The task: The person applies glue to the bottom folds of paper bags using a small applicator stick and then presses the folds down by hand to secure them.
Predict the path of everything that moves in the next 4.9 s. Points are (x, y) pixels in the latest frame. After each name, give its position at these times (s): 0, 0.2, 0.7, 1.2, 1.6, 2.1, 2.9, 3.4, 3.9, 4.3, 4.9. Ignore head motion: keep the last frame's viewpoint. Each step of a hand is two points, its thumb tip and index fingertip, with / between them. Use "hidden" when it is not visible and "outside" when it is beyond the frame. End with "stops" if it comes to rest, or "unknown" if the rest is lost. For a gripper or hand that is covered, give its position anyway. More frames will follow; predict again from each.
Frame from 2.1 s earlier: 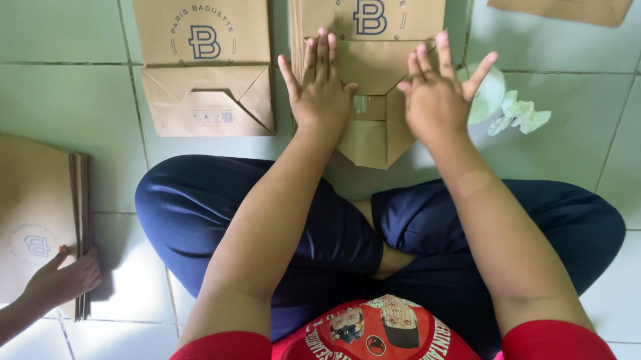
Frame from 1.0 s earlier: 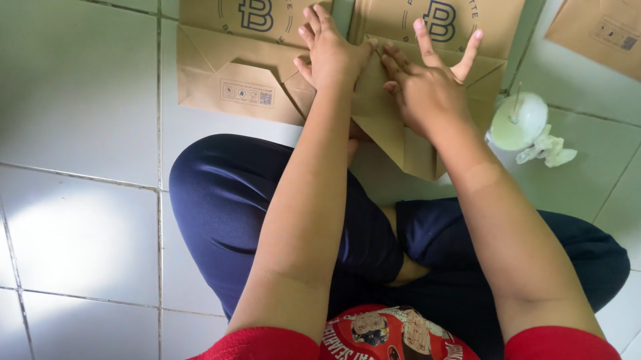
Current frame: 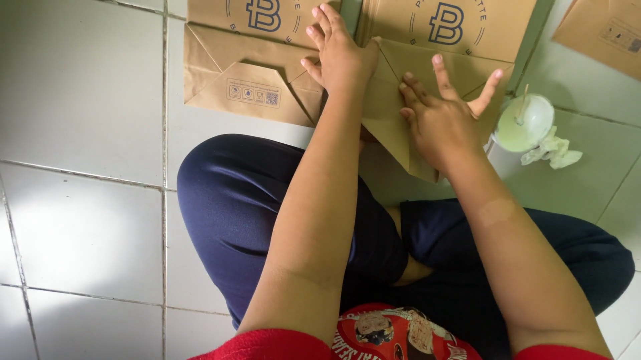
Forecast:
brown paper bag with open bottom flap: (441, 68) (448, 65) (439, 70) (423, 59) (420, 58) (412, 62) (395, 62) (401, 59) (415, 67) (427, 51) (429, 25)
left hand: (375, 42)/(322, 6) (379, 45)/outside (392, 60)/outside (437, 120)/(439, 108) (416, 137)/(427, 103) (413, 144)/(424, 105) (414, 143)/(406, 103) (415, 135)/(413, 99) (391, 68)/(401, 21) (386, 26)/outside (391, 139)/(357, 167)
right hand: (405, 103)/(399, 84) (427, 96)/(421, 80) (456, 95)/(456, 67) (455, 122)/(451, 108) (458, 122)/(441, 94) (475, 107)/(457, 85) (453, 95)/(435, 62) (434, 97)/(453, 61) (437, 98)/(443, 74) (490, 92)/(489, 89) (494, 107)/(519, 68)

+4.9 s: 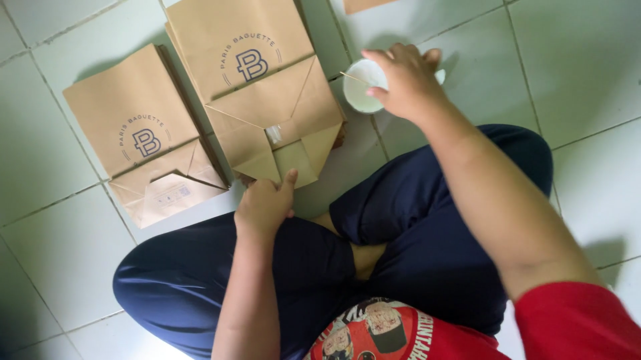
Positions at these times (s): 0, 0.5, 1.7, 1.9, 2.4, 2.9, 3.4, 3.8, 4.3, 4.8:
brown paper bag with open bottom flap: (258, 85) (255, 83) (253, 82) (255, 84) (275, 90) (308, 95) (311, 87) (306, 85) (304, 86) (313, 88)
wooden glue applicator stick: (356, 79) (361, 81) (380, 103) (385, 96) (383, 74) (291, 137) (260, 153) (244, 149) (255, 150) (282, 155)
left hand: (292, 171)/(288, 204) (276, 165)/(274, 182) (261, 154)/(271, 160) (246, 153)/(261, 167) (260, 156)/(278, 154) (314, 150)/(328, 145) (326, 151)/(343, 152) (332, 150)/(349, 148) stops
right hand: (369, 92)/(364, 54) (357, 79)/(355, 79) (399, 72)/(401, 78) (408, 69)/(412, 74) (413, 37)/(429, 55) (324, 92)/(340, 100) (286, 116)/(300, 120) (270, 112)/(283, 118) (280, 114)/(293, 120) (309, 122)/(320, 126)

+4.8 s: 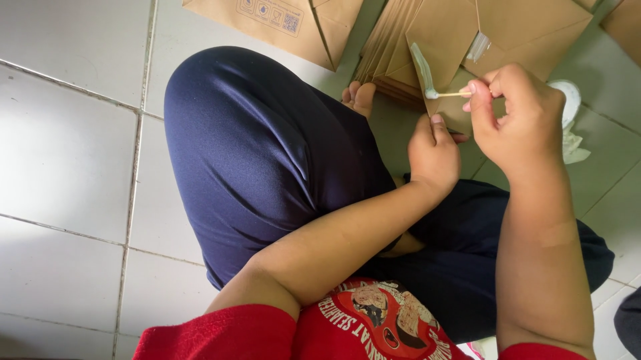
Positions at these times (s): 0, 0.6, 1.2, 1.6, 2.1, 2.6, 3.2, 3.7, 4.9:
brown paper bag with open bottom flap: (486, 40) (480, 31) (480, 34) (480, 35) (471, 28) (482, 36) (479, 31) (472, 29) (466, 78)
wooden glue applicator stick: (455, 95) (446, 56) (444, 73) (459, 73) (434, 52) (443, 89) (450, 58) (442, 58) (487, 115)
left hand: (435, 116)/(449, 129) (433, 113)/(446, 125) (435, 112)/(448, 125) (434, 112)/(447, 124) (434, 113)/(448, 123) (434, 110)/(447, 120) (434, 109)/(448, 120) (436, 109)/(450, 119) (425, 113)/(447, 107)
right hand: (480, 79)/(490, 98) (472, 42)/(474, 58) (466, 58)/(476, 78) (492, 51)/(497, 76) (457, 35)/(465, 58) (460, 72)/(476, 92) (479, 40)/(486, 60) (464, 34)/(476, 56) (531, 114)/(538, 130)

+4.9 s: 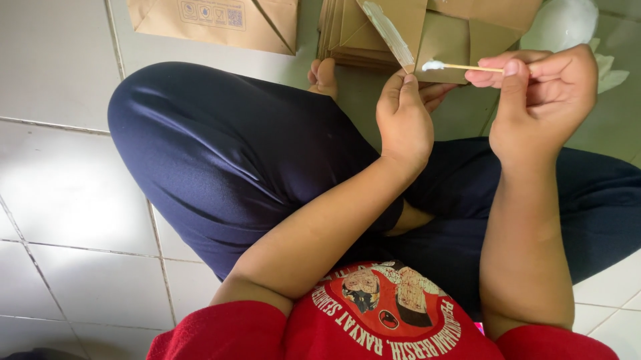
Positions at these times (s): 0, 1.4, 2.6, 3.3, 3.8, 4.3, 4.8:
brown paper bag with open bottom flap: (446, 28) (444, 35) (442, 38) (442, 38) (438, 39) (423, 38) (432, 22)
wooden glue applicator stick: (466, 67) (491, 66) (462, 62) (531, 48) (534, 52) (518, 63) (488, 69)
left hand: (408, 78)/(432, 66) (403, 81)/(424, 70) (405, 78)/(426, 67) (404, 77)/(424, 63) (419, 77)/(427, 79) (433, 69)/(429, 58) (433, 67)/(430, 64)
right hand: (517, 55)/(528, 72) (550, 40)/(548, 73) (497, 40)/(504, 72) (615, 31)/(569, 47) (600, 41)/(598, 43) (563, 71)/(558, 79) (515, 84)/(535, 95)

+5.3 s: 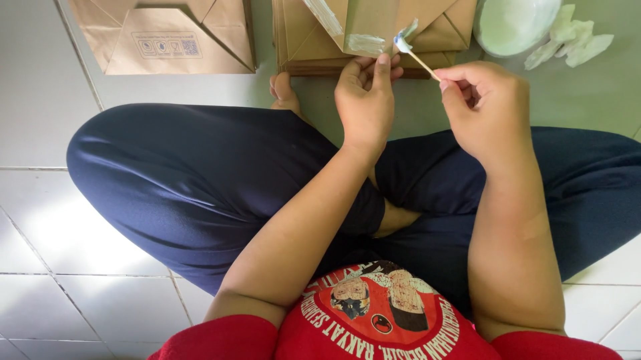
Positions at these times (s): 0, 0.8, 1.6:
wooden glue applicator stick: (421, 62) (426, 58) (435, 51)
right hand: (446, 82)/(434, 73) (455, 72)/(442, 64) (465, 69)/(451, 62)

